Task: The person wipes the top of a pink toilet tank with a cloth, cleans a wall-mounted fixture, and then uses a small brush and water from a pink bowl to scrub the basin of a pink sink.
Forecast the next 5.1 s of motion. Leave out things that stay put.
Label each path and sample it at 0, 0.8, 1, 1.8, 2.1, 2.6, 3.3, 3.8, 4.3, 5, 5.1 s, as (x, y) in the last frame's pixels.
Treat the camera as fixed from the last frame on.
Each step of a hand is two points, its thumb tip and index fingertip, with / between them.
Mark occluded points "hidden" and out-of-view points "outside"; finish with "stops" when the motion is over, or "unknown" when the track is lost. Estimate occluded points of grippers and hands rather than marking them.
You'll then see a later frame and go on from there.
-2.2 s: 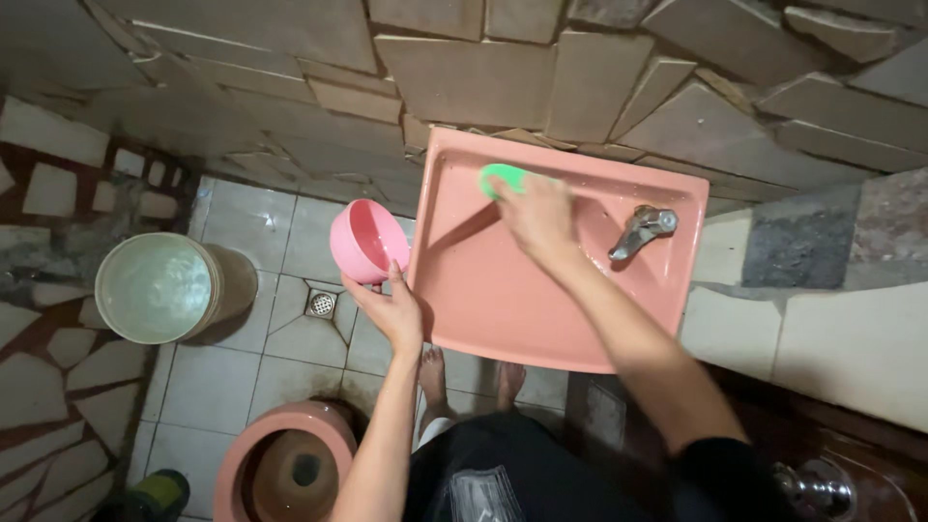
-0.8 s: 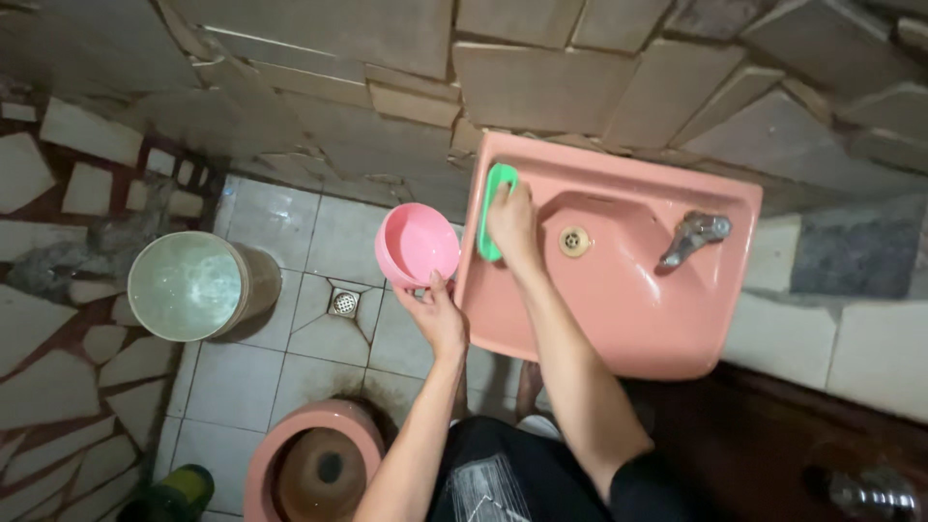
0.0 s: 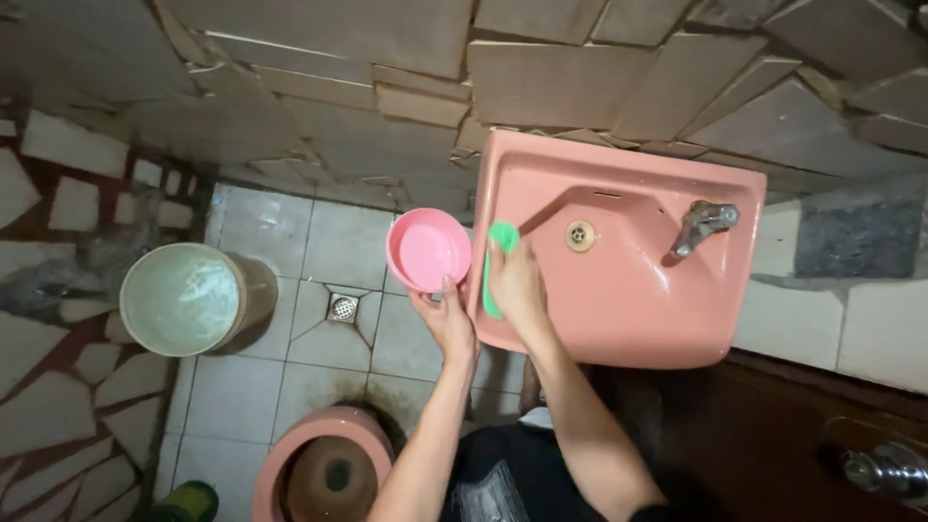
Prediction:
pink plastic bowl: (429, 249) (428, 248) (432, 247) (203, 321) (193, 307) (219, 303) (362, 267) (559, 214) (731, 188) (750, 220) (707, 235)
green scrub brush: (497, 267) (508, 223) (510, 233) (285, 273) (273, 256) (277, 240) (443, 245) (595, 216) (746, 186) (775, 218) (761, 275)
left hand: (448, 278)/(419, 272) (450, 276)/(420, 270) (452, 275)/(420, 272) (215, 317)/(186, 333) (216, 308)/(183, 319) (216, 322)/(212, 314) (327, 294)/(339, 291) (539, 211)/(518, 215) (744, 200)/(677, 186) (764, 266)/(720, 214) (724, 279)/(667, 231)
right hand: (496, 227)/(517, 230) (514, 206)/(526, 204) (511, 224)/(528, 222) (276, 274)/(279, 261) (269, 254)/(268, 246) (278, 245)/(276, 232) (441, 269)/(451, 221) (612, 220)/(600, 175) (738, 209)/(739, 165) (748, 234)/(803, 199) (740, 274)/(795, 240)

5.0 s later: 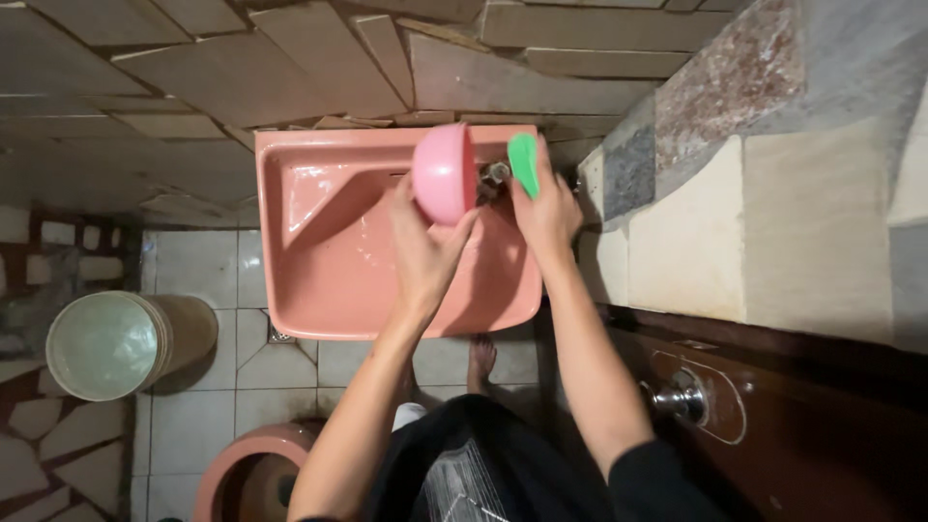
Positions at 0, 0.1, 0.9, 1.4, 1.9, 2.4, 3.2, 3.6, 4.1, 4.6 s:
pink plastic bowl: (444, 174) (411, 196) (371, 262) (369, 264) (370, 262) (369, 269) (366, 261) (368, 262) (364, 264) (272, 277)
green scrub brush: (525, 167) (526, 223) (530, 165) (530, 178) (535, 222) (536, 282) (537, 195) (539, 285) (540, 273) (349, 344)
left hand: (474, 215)/(413, 174) (441, 235)/(370, 199) (392, 293)/(345, 263) (392, 290)/(343, 262) (394, 290)/(344, 262) (394, 290)/(343, 262) (391, 289)/(341, 262) (394, 289)/(343, 260) (394, 290)/(341, 262) (304, 310)/(233, 298)
right hand: (508, 187)/(541, 144) (511, 227)/(542, 184) (517, 181)/(553, 143) (517, 191)/(552, 148) (523, 234)/(556, 193) (522, 277)/(557, 243) (522, 213)/(558, 176) (525, 288)/(561, 253) (526, 278)/(560, 246) (363, 365)/(356, 325)

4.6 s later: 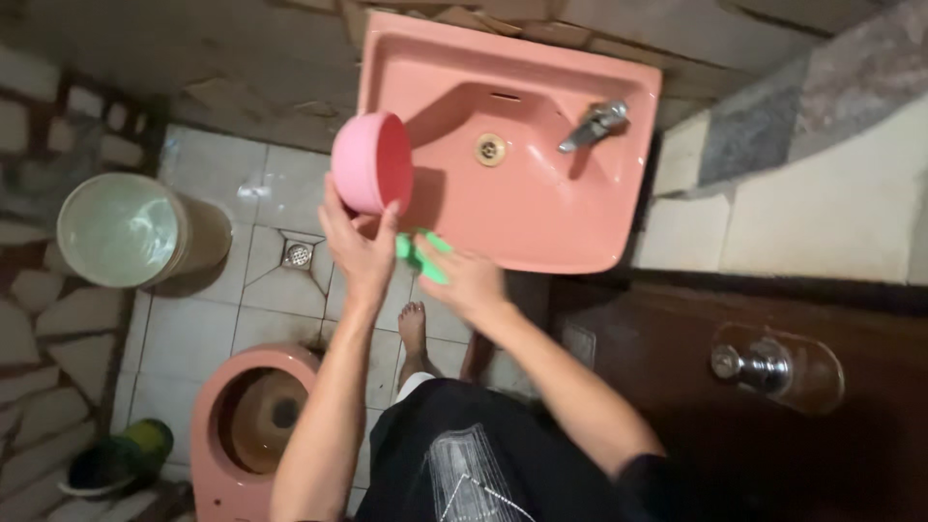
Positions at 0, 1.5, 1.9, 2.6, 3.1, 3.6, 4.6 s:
pink plastic bowl: (373, 164) (280, 181) (277, 184) (275, 193) (281, 195) (288, 197) (306, 184)
green scrub brush: (423, 257) (345, 39) (341, 127) (354, 42) (352, 77) (349, 212) (509, 260)
left hand: (396, 207)/(329, 176) (300, 212)/(244, 192) (295, 210)/(241, 190) (293, 222)/(242, 200) (296, 221)/(247, 198) (300, 220)/(254, 199) (309, 201)/(275, 183)
right hand: (433, 281)/(434, 239) (343, 69)/(347, 6) (340, 138)/(342, 94) (348, 77)/(364, 40) (345, 99)/(352, 61) (351, 224)/(350, 180) (488, 262)/(509, 259)

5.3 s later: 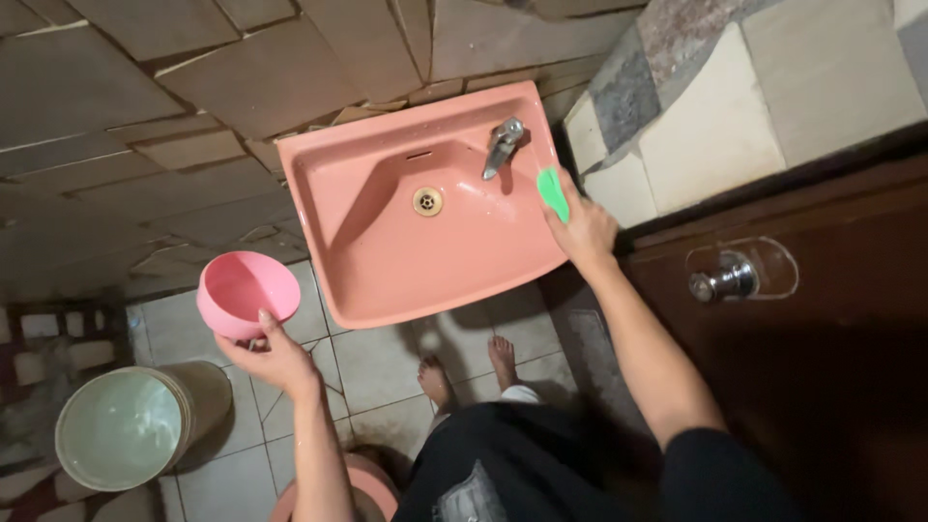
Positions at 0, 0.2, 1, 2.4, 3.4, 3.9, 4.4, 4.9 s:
pink plastic bowl: (248, 294) (264, 297) (296, 288) (259, 266) (251, 289) (234, 311) (242, 308) (248, 307)
green scrub brush: (552, 194) (552, 125) (549, 126) (430, 261) (473, 216) (412, 210) (399, 214) (383, 216)
left hand: (265, 311)/(223, 317) (282, 320)/(235, 324) (321, 310)/(275, 321) (278, 293)/(230, 296) (266, 309)/(234, 320) (255, 331)/(221, 340) (260, 327)/(220, 334) (263, 330)/(225, 338)
right hand: (547, 207)/(563, 164) (538, 142)/(562, 95) (537, 146)/(559, 97) (430, 275)/(427, 252) (464, 234)/(474, 192) (412, 230)/(414, 198) (400, 228)/(398, 214) (393, 223)/(393, 213)

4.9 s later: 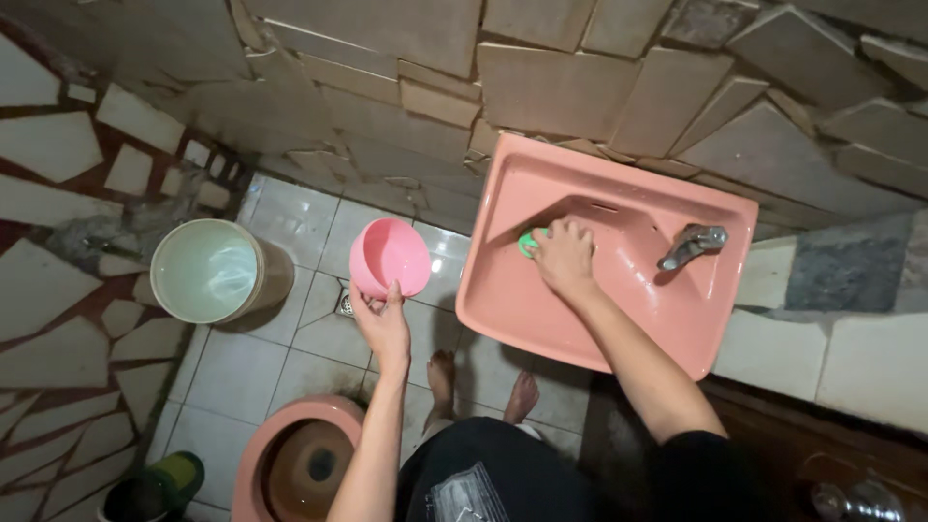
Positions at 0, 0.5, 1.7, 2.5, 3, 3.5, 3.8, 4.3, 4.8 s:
pink plastic bowl: (390, 260) (398, 262) (397, 268) (392, 268) (404, 265) (403, 250) (481, 250) (511, 263) (514, 264)
green scrub brush: (532, 244) (538, 242) (487, 282) (521, 275) (569, 287) (621, 309) (644, 343) (618, 285) (629, 254)
left hand: (392, 287)/(357, 273) (403, 288)/(367, 272) (400, 290)/(370, 273) (393, 293)/(361, 278) (404, 290)/(374, 273) (409, 282)/(371, 263) (491, 292)/(441, 257) (519, 302)/(480, 261) (521, 302)/(483, 262)
right hand: (536, 255)/(542, 246) (516, 270)/(516, 259) (499, 294)/(498, 287) (530, 288)/(531, 282) (554, 293)/(552, 287) (614, 306)/(627, 294) (645, 341)/(650, 337) (633, 300)/(633, 292) (624, 279)/(615, 274)

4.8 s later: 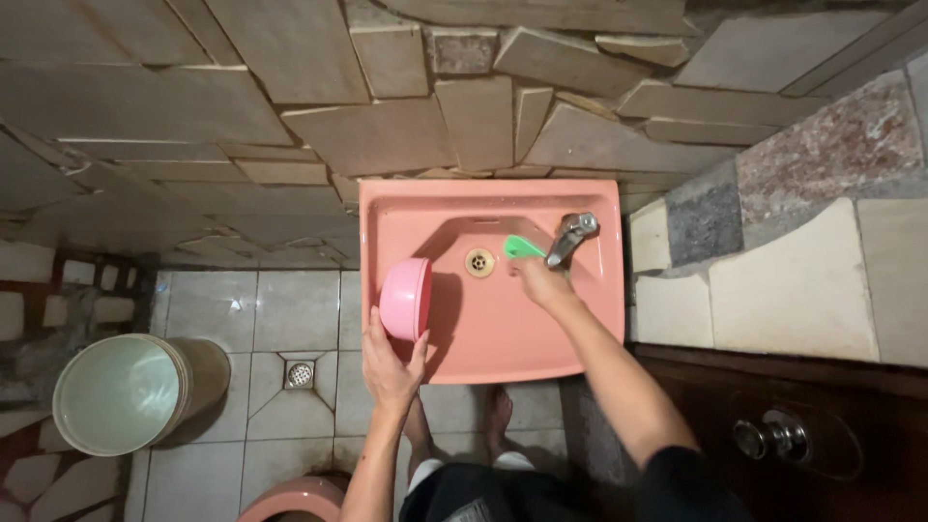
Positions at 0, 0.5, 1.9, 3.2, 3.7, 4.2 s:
green scrub brush: (523, 249) (519, 245) (579, 288) (561, 258) (581, 284) (594, 296)
right hand: (526, 275)/(517, 272) (516, 270)/(509, 272) (561, 303)/(554, 304) (543, 272)/(531, 264) (561, 295)/(548, 287) (575, 306)/(561, 300)

